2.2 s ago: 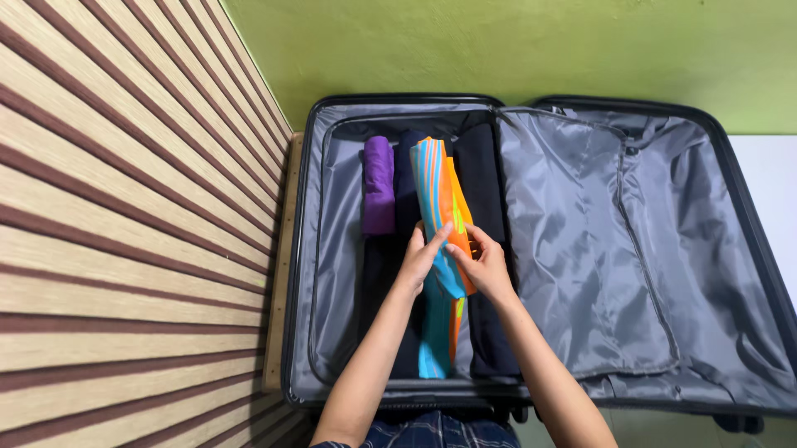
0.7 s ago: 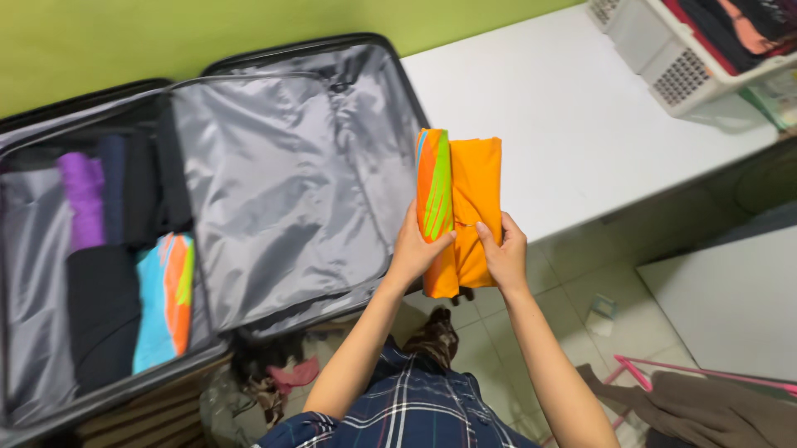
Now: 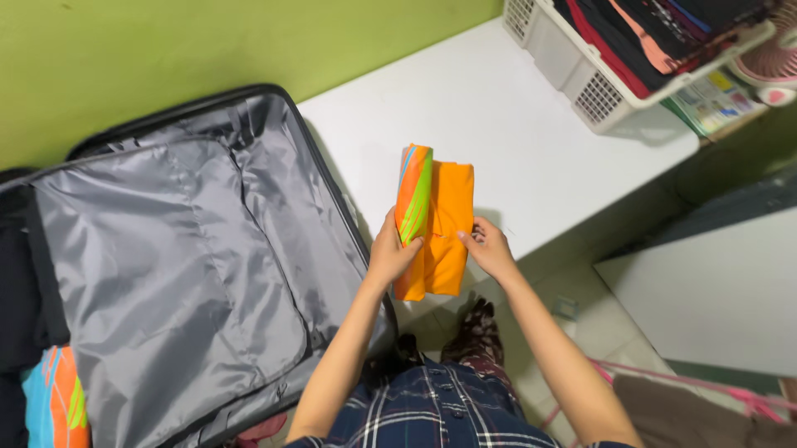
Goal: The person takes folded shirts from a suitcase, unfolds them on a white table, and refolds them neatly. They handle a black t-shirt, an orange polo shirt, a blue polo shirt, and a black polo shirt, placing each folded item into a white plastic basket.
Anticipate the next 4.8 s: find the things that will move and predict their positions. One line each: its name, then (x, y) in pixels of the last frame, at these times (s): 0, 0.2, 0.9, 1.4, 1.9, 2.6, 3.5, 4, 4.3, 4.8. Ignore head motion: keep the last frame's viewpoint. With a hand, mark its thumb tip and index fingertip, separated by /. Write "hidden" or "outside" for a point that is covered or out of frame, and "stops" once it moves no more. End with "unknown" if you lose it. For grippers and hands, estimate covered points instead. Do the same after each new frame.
orange polo shirt: (433, 224) (421, 202) (383, 150) (398, 186) (404, 193) (412, 196) (420, 202) stops
left hand: (420, 242)/(401, 203) (426, 219)/(407, 181) (405, 139)/(417, 103) (416, 176)/(372, 165) (407, 184)/(394, 204) (409, 197)/(386, 197) (422, 211)/(392, 206) (436, 189)/(413, 172) (425, 163)/(407, 139) (377, 130)/(363, 120)
right hand: (459, 233)/(460, 223) (472, 199)/(488, 165) (446, 108)/(452, 92) (456, 151)/(460, 148) (468, 157)/(484, 171) (477, 170)/(496, 171) (492, 177)/(490, 151) (456, 196)/(439, 167) (428, 166)/(416, 143) (408, 109)/(402, 95)

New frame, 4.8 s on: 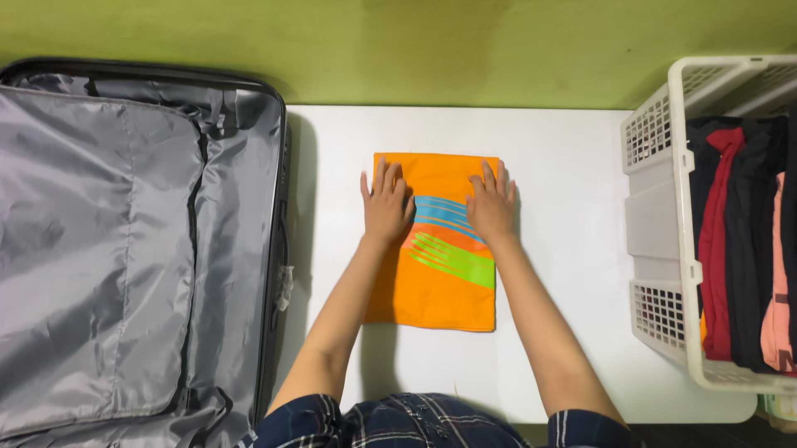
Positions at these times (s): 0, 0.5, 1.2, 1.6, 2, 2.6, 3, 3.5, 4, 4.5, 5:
orange polo shirt: (436, 240) (431, 252) (450, 125) (457, 170) (438, 232) (436, 229) (436, 229) (436, 229) (436, 229) (436, 229) (434, 265)
left hand: (412, 202)/(403, 181) (409, 198)/(405, 170) (406, 100)/(405, 90) (395, 221)/(404, 218) (387, 330)/(389, 317) (435, 287)/(432, 255) (435, 261)/(423, 222) (432, 199)/(407, 160) (400, 223)/(372, 196) (397, 285)/(383, 255) (386, 259)/(377, 262)
right hand: (466, 200)/(471, 177) (477, 191)/(476, 174) (546, 119)/(551, 100) (537, 239)/(537, 221) (485, 338)/(477, 329) (436, 299)/(448, 262) (435, 263)/(460, 225) (446, 197)/(471, 163) (448, 228)/(477, 200) (466, 289)/(494, 265) (481, 285)/(493, 287)

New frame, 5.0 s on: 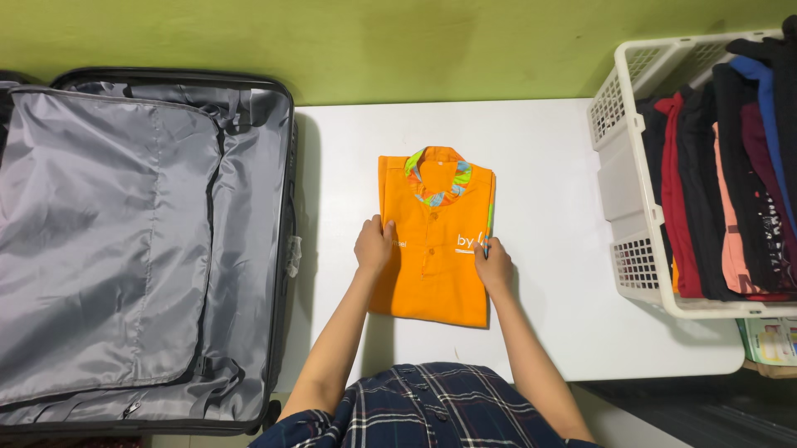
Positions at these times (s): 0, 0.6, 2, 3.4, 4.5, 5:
orange polo shirt: (433, 239) (442, 248) (568, 364) outside outside outside
left hand: (390, 223)/(382, 228) (393, 250)/(390, 233) (520, 383)/(519, 348) outside outside/(796, 76) outside
right hand: (476, 244)/(487, 247) (494, 260)/(501, 245) (660, 416)/(670, 395) outside outside outside

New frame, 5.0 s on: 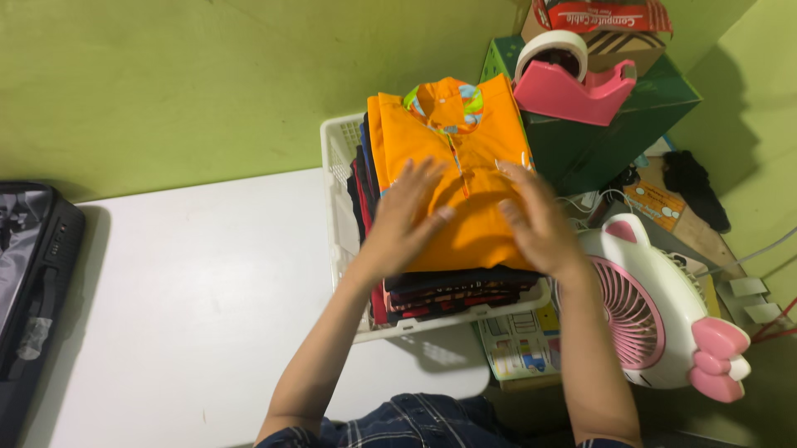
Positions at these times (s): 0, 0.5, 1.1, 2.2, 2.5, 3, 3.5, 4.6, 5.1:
left hand: (447, 217)/(436, 169) (434, 265)/(411, 221) (370, 311)/(366, 277) outside outside outside outside outside outside
right hand: (499, 204)/(504, 166) (502, 235)/(505, 204) (510, 316)/(545, 290) outside outside outside outside outside outside

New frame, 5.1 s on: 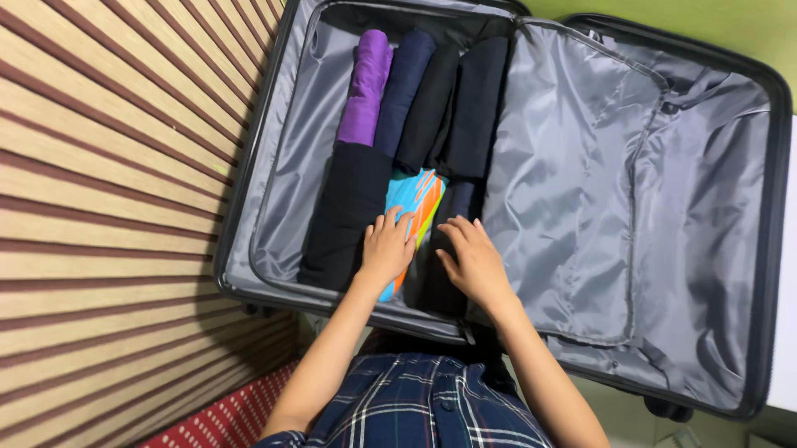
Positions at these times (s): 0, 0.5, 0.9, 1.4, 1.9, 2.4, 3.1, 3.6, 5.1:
light blue polo shirt: (411, 214) (415, 218) (407, 223) (408, 224) (426, 229) (459, 256) (637, 439) outside outside
left hand: (416, 239)/(411, 215) (411, 249)/(400, 224) (408, 233)/(404, 225) (403, 227)/(398, 225) (431, 248)/(409, 217) (453, 282)/(419, 221) outside/(593, 387) outside outside
right hand: (440, 254)/(442, 228) (432, 229)/(438, 213) (416, 214)/(433, 203) (409, 208)/(435, 193) (444, 209)/(475, 185) (483, 247)/(512, 211) (672, 447)/(703, 406) outside outside

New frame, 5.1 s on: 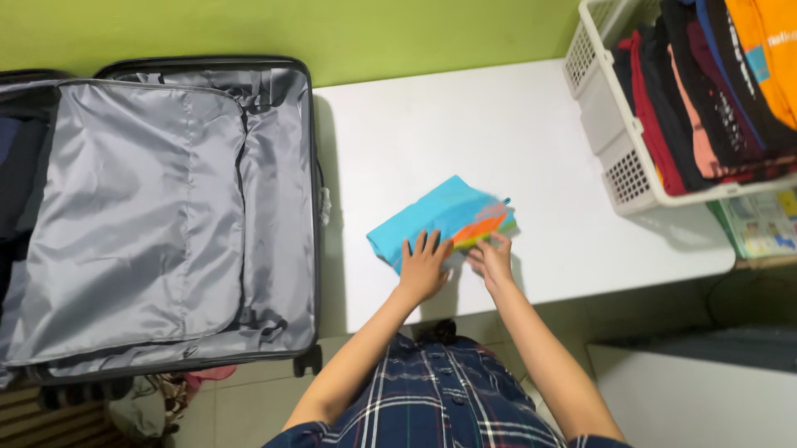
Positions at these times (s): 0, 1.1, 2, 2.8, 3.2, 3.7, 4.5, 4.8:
light blue polo shirt: (441, 227) (430, 194) (432, 158) (430, 158) (430, 165) (429, 164) (432, 167) (436, 176)
left hand: (442, 273)/(450, 238) (422, 212)/(425, 196) (399, 206)/(376, 177) (391, 202)/(385, 198) (390, 201)/(381, 213) (388, 209)/(388, 224) (398, 243)/(406, 216) (380, 246)/(392, 229)
right hand: (479, 242)/(492, 233) (467, 188)/(475, 169) (478, 198)/(486, 164) (477, 209)/(480, 193) (484, 209)/(485, 224) (485, 210)/(488, 209) (487, 215)/(472, 204) (484, 232)/(469, 223)

